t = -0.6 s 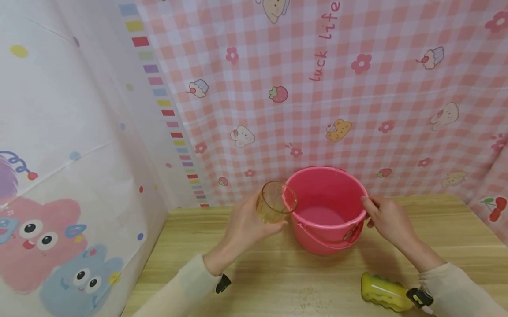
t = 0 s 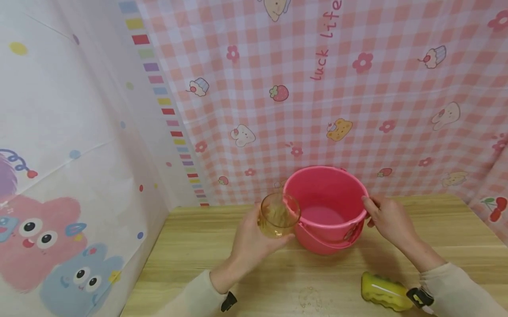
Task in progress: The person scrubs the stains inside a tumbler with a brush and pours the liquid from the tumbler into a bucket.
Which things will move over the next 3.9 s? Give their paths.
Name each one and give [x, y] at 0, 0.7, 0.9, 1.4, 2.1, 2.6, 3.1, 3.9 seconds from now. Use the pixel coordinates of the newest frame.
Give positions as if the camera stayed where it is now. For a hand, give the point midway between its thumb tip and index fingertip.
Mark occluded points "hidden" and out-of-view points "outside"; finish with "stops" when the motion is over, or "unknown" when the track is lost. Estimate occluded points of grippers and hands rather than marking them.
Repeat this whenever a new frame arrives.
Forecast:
amber glass tumbler: [279, 217] [285, 238] [288, 244] [297, 260] [309, 275] [312, 280] [315, 283] [314, 286]
left hand: [283, 216] [289, 238] [292, 242] [301, 254] [312, 268] [315, 273] [317, 277] [317, 282]

